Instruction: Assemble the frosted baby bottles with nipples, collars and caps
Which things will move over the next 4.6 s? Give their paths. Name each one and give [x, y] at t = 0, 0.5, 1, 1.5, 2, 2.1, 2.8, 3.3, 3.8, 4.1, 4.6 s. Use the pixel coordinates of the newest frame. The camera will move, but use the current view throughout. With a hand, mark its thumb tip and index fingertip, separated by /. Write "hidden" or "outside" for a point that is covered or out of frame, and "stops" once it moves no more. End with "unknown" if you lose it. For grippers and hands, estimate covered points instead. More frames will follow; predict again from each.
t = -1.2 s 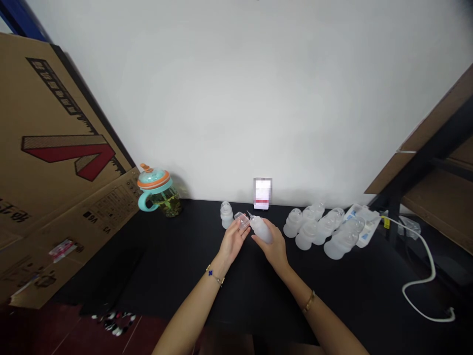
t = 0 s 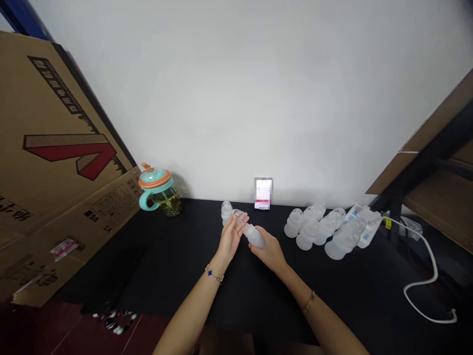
left hand: [235, 214]/[241, 213] [240, 218]/[242, 213] [244, 220]/[244, 214] [245, 221]/[247, 215] [244, 221]/[247, 216] [244, 220]/[247, 217] [245, 220]/[248, 218] [246, 221]/[249, 218] stops

